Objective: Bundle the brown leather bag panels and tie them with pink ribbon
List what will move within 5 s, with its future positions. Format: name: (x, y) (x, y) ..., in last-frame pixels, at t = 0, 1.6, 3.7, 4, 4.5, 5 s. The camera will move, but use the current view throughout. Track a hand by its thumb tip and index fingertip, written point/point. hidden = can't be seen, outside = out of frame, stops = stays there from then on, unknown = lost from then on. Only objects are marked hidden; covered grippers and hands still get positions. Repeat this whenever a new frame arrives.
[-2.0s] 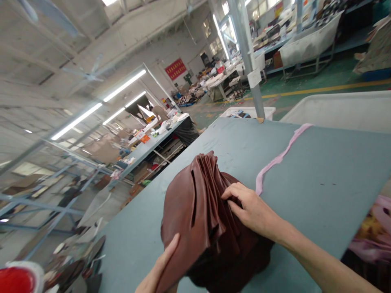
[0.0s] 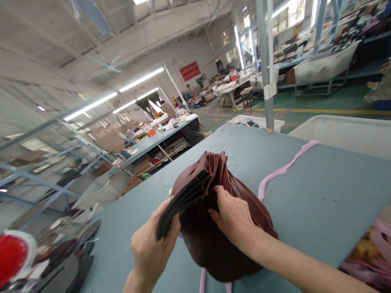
stack of brown leather bag panels: (217, 216) (205, 215) (218, 211) stops
pink ribbon: (282, 169) (282, 169) (179, 247) (167, 247) (185, 189) (216, 180)
left hand: (176, 214)/(170, 201) (185, 250)/(197, 231) (161, 228)/(158, 235) (145, 230)/(142, 237) (156, 177)/(157, 181) unknown
right hand: (215, 208)/(217, 194) (216, 177)/(213, 173) (240, 143)/(239, 146) (218, 152)/(217, 157) (192, 186)/(202, 184) (190, 172)/(193, 184)

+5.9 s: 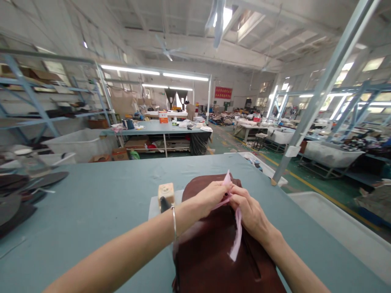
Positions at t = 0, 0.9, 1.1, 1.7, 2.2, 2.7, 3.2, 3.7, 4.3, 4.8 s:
pink ribbon: (234, 208) (238, 210) (237, 211) (229, 212) (230, 213) (229, 211) (227, 213) (270, 222) (251, 225) (250, 224)
left hand: (236, 184)/(235, 197) (219, 176)/(214, 189) (218, 184)/(208, 199) (205, 196)/(199, 211) (209, 207)/(202, 220) (208, 206)/(201, 219) (206, 191)/(199, 207) (265, 230)/(272, 215) (241, 238)/(232, 239) (242, 220)/(243, 214)
right hand: (234, 205)/(226, 201) (277, 189)/(273, 208) (276, 193)/(274, 211) (266, 199)/(269, 214) (252, 227)/(246, 216) (238, 208)/(235, 213) (238, 203)/(239, 214) unknown

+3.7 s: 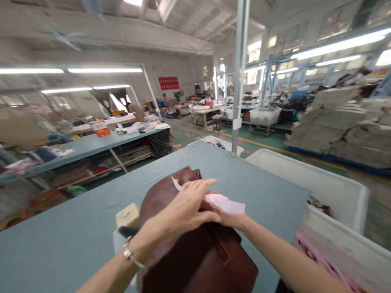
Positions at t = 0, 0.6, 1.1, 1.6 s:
pink ribbon: (217, 201) (205, 211) (206, 210) (203, 216)
left hand: (214, 211)/(218, 193) (197, 231)/(191, 236) (199, 210)/(199, 203) (198, 204)/(200, 194)

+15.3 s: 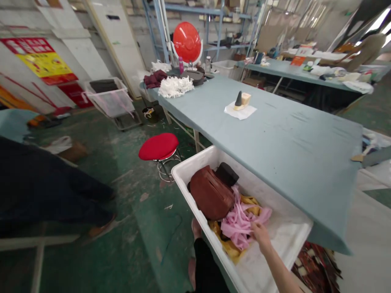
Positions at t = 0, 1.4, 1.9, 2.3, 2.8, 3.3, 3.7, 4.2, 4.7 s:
dark grey slotted panel: (227, 174) hidden hidden (195, 96) (196, 102) (198, 101) (197, 101) (192, 95) (188, 86)

